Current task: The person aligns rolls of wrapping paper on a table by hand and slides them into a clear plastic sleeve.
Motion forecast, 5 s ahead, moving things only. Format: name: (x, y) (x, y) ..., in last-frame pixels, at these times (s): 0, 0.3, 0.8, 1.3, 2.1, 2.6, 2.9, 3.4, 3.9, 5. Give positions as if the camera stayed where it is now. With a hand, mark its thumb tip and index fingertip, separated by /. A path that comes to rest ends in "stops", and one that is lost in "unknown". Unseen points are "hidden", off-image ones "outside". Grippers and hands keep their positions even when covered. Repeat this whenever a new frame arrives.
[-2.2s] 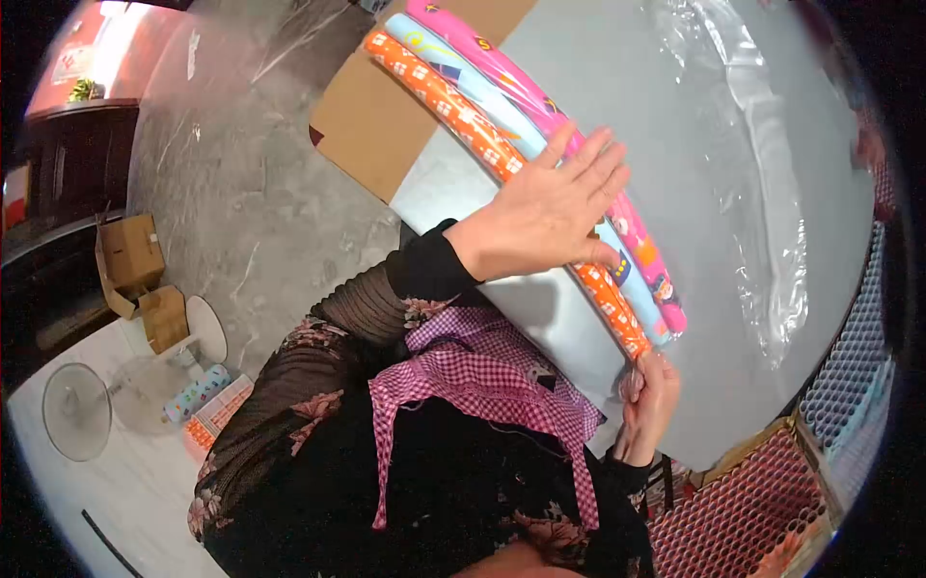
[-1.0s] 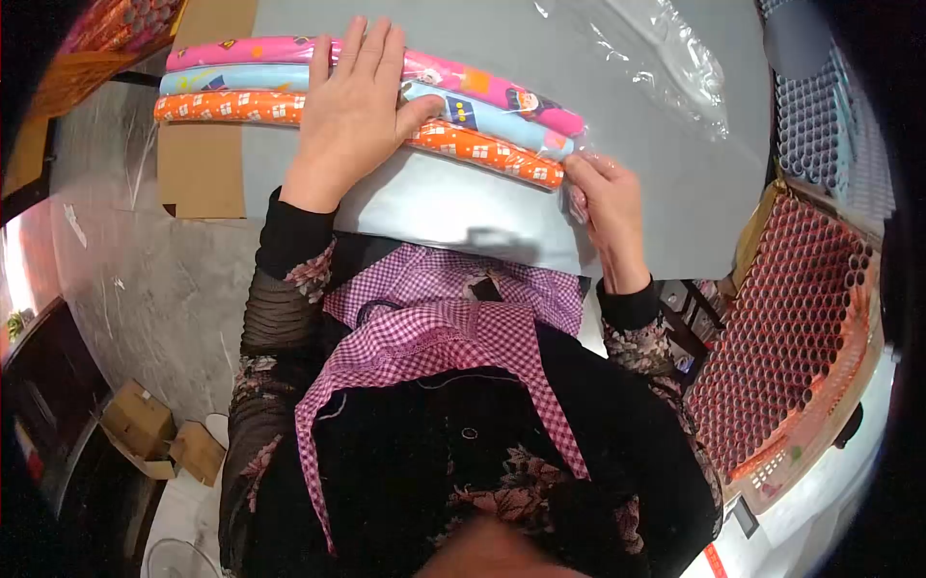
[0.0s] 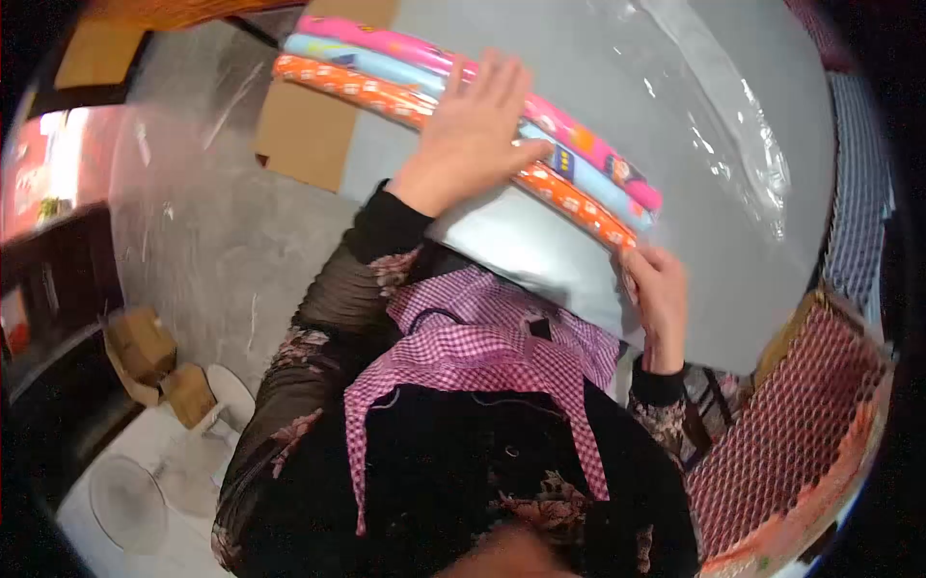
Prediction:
three wrapping paper rolls in a clear sleeve: (475, 116) (469, 112) (471, 107) (490, 121) (465, 108) (474, 118) (467, 110) (457, 105) (471, 118) (505, 122)
left hand: (543, 145)/(520, 69) (545, 146)/(519, 71) (552, 147)/(523, 67) (528, 139)/(512, 66) (531, 141)/(513, 69) (523, 134)/(515, 68) (528, 138)/(508, 65) (529, 141)/(512, 68) (526, 136)/(514, 71) (517, 129)/(512, 62)
right hand: (624, 252)/(623, 268) (631, 243)/(630, 255) (632, 232)/(643, 255) (634, 231)/(627, 232) (639, 200)/(633, 203) (635, 218)/(633, 225) (628, 215)/(626, 228) (635, 205)/(640, 222) (637, 217)/(631, 232) (652, 239)/(645, 253)

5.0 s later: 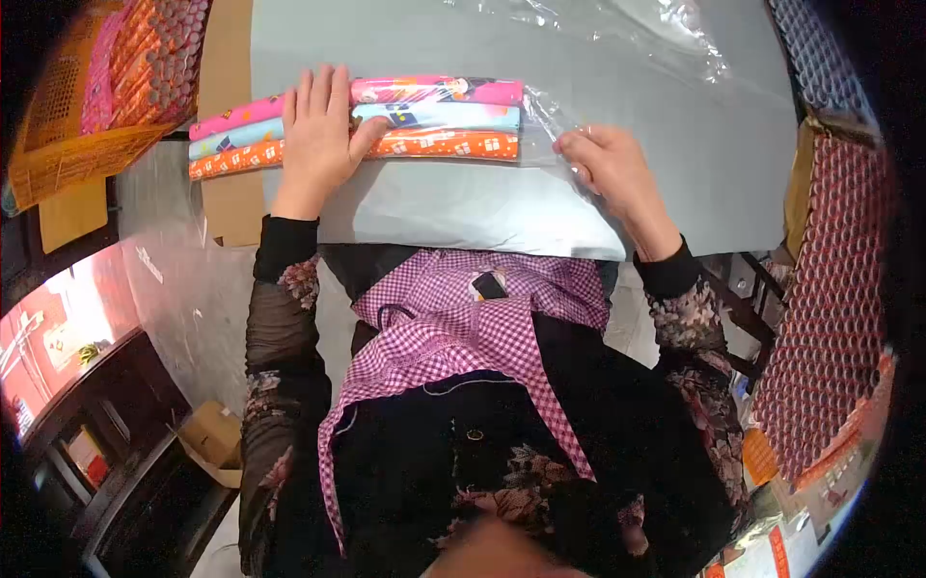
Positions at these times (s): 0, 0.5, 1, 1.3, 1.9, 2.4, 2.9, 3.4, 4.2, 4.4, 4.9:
three wrapping paper rolls in a clear sleeve: (350, 121) (341, 124) (306, 127) (316, 133) (352, 166) (363, 173) (370, 171) (375, 136) (403, 119) stops
left hand: (379, 118)/(341, 68) (366, 119)/(324, 74) (376, 123)/(327, 73) (309, 137)/(280, 99) (254, 186)/(223, 152) (401, 215)/(359, 132) (524, 204)/(493, 111) (312, 170)/(272, 129) (329, 156)/(290, 113) (325, 155)/(288, 112) (313, 155)/(280, 113)
right hand: (559, 143)/(561, 161) (675, 115)/(665, 110) (430, 151)/(426, 85) (439, 151)/(438, 85) (507, 194)/(515, 112) (507, 208)/(522, 124) (515, 197)/(516, 120) (524, 166)/(524, 90) (394, 166)/(400, 91) (474, 159)/(493, 82) (634, 152)/(650, 117)

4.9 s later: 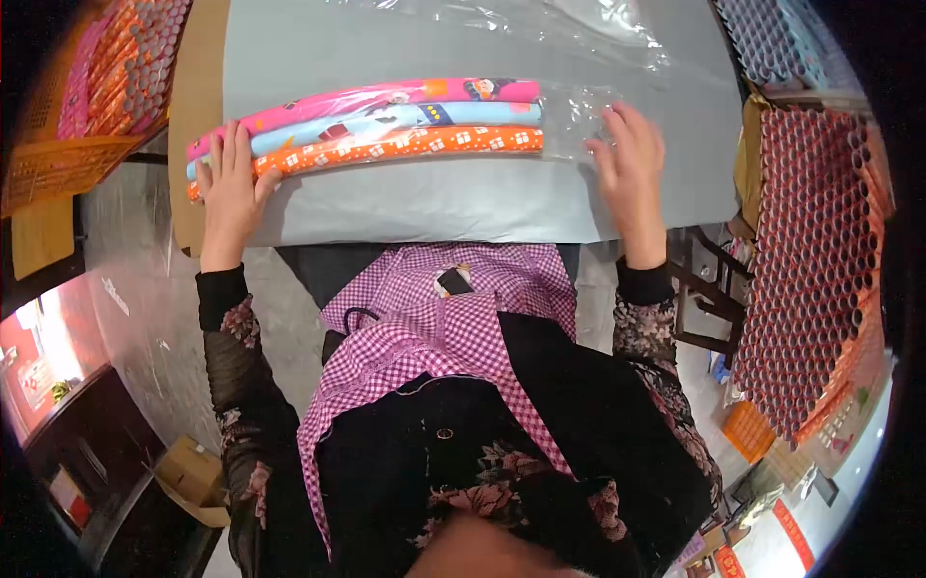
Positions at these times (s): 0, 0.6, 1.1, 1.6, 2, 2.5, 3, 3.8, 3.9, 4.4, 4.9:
three wrapping paper rolls in a clear sleeve: (359, 127) (336, 137) (323, 138) (342, 135) (330, 139) (330, 132) (341, 132) (331, 126) (330, 126) (355, 118) (354, 118)
left hand: (273, 168)/(241, 126) (336, 157)/(297, 99) (338, 163)/(291, 100) (347, 159)/(302, 97) (339, 164)/(292, 100) (340, 164)/(295, 100) (345, 160)/(303, 96) (346, 152)/(301, 88) (342, 155)/(298, 90) (334, 146)/(297, 88) (330, 143)/(299, 85)
right hand: (588, 143)/(601, 108) (540, 148)/(542, 154) (548, 141)/(557, 157) (555, 132)/(560, 147) (549, 122)/(553, 134) (549, 121)/(567, 136) (545, 99)/(554, 119) (348, 142)/(342, 86) (331, 155)/(326, 94) (474, 127)/(484, 73) (525, 170)/(543, 79)

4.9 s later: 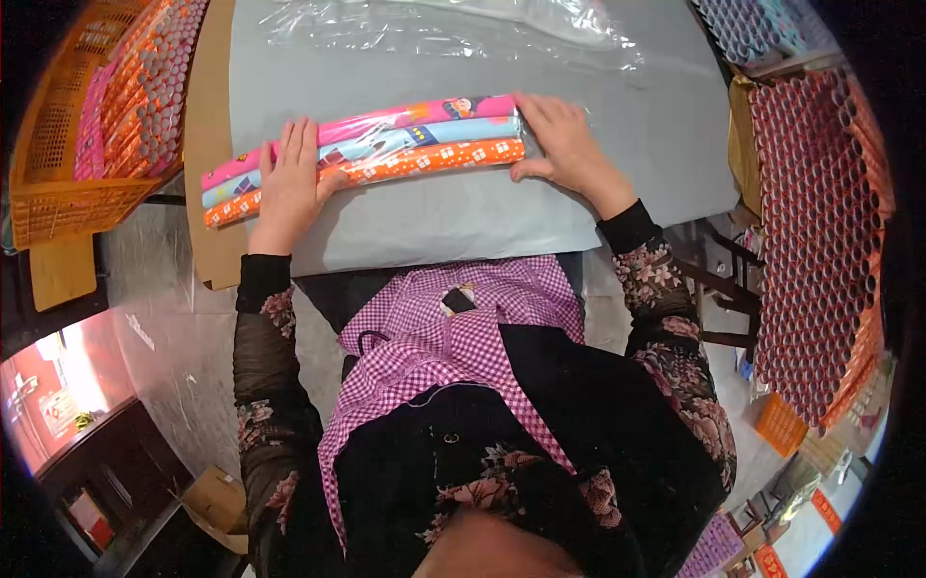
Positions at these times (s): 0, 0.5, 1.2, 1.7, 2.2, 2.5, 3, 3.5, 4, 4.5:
three wrapping paper rolls in a clear sleeve: (359, 149) (341, 149) (337, 137) (330, 146) (303, 162) (310, 189) (324, 195) (288, 194) (252, 137) (248, 79)
empty clear plastic sleeve: (451, 43) (451, 43) (451, 43) (451, 43) (451, 43) (451, 43) (451, 43) (516, 32) (525, 24) (518, 28)
left hand: (341, 172)/(310, 123) (287, 173)/(256, 136) (210, 125)/(210, 127) (250, 134)/(227, 114) (290, 209)/(255, 151) (308, 240)/(260, 198) (341, 252)/(284, 239) (321, 230)/(264, 237) (281, 145)/(227, 159) (278, 87)/(226, 102)
right hand: (512, 180)/(517, 96) (524, 153)/(510, 103) (518, 196)/(509, 178) (516, 187)/(517, 177) (510, 105)/(504, 96) (482, 79)/(472, 71) (410, 37)/(408, 35) (459, 41)/outside (515, 31)/outside (522, 39)/(512, 5)

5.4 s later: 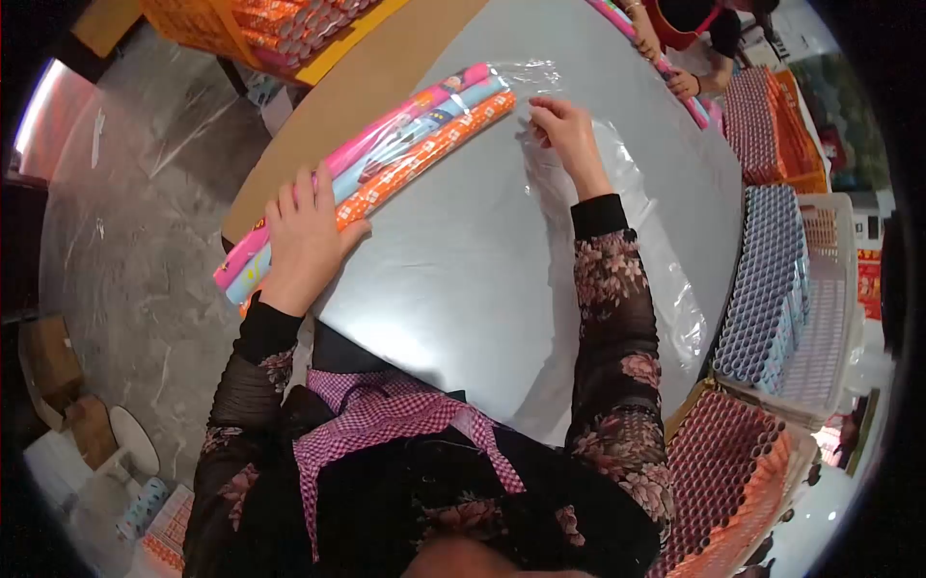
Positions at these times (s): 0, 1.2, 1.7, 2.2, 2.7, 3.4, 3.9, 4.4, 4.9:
three wrapping paper rolls in a clear sleeve: (365, 168) (365, 176) (373, 162) (361, 172) (328, 198) (365, 179) (379, 147) (421, 81) (454, 45)
left hand: (360, 224)/(320, 165) (361, 226)/(323, 164) (365, 219)/(327, 159) (363, 229)/(318, 163) (269, 319)/(211, 264) (325, 299)/(307, 239) (325, 267)/(309, 216) (392, 159)/(375, 116) (429, 103)/(411, 66)
right hand: (534, 108)/(528, 103) (515, 97)/(512, 104) (353, 193)/(339, 153) (430, 110)/(423, 84) (434, 102)/(423, 74) (434, 111)/(423, 84) (420, 135)/(420, 91) (493, 328)/(500, 285) (510, 366)/(533, 333)

